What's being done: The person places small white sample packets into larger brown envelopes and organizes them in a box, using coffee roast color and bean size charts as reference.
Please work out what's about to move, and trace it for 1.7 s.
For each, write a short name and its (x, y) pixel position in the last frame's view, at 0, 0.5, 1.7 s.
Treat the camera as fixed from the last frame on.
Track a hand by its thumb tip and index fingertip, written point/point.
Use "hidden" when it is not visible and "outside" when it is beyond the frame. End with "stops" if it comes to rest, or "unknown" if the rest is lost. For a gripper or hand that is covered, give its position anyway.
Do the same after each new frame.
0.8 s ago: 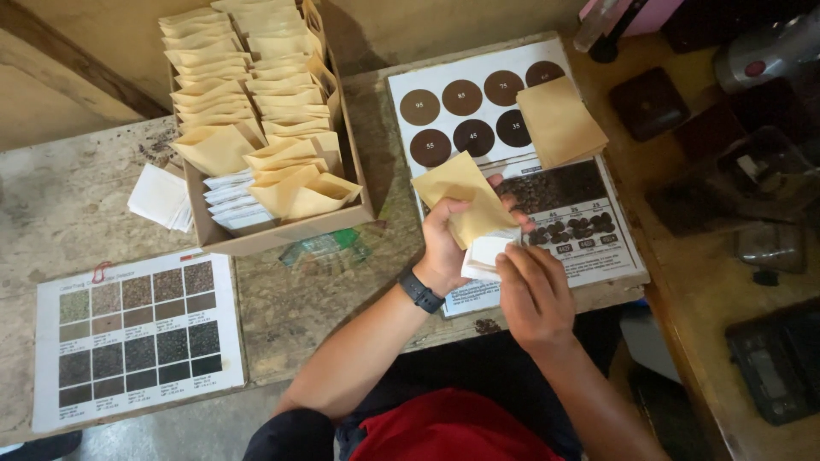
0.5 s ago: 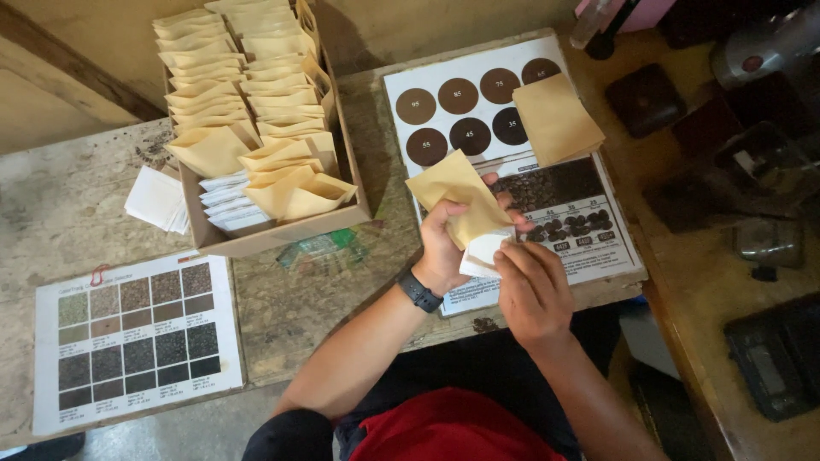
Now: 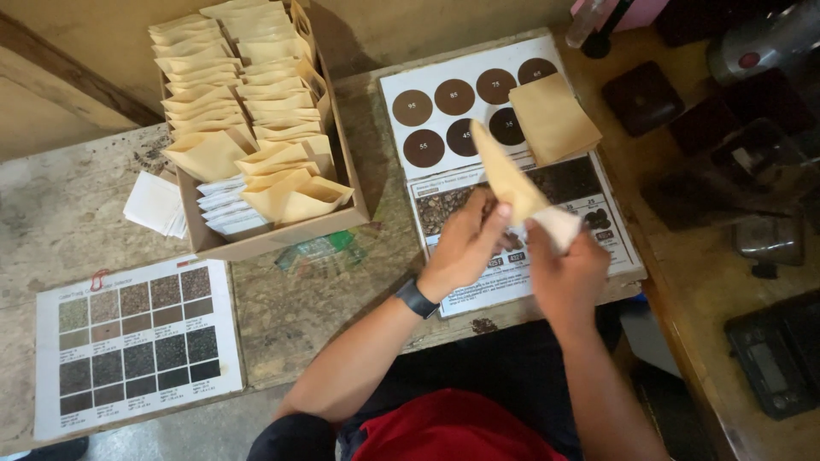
left hand: (504, 209)/(503, 199) (525, 237)/(510, 220) (507, 228)/(503, 225)
right hand: (529, 228)/(535, 223) (532, 223)/(536, 246) (538, 229)/(536, 239)

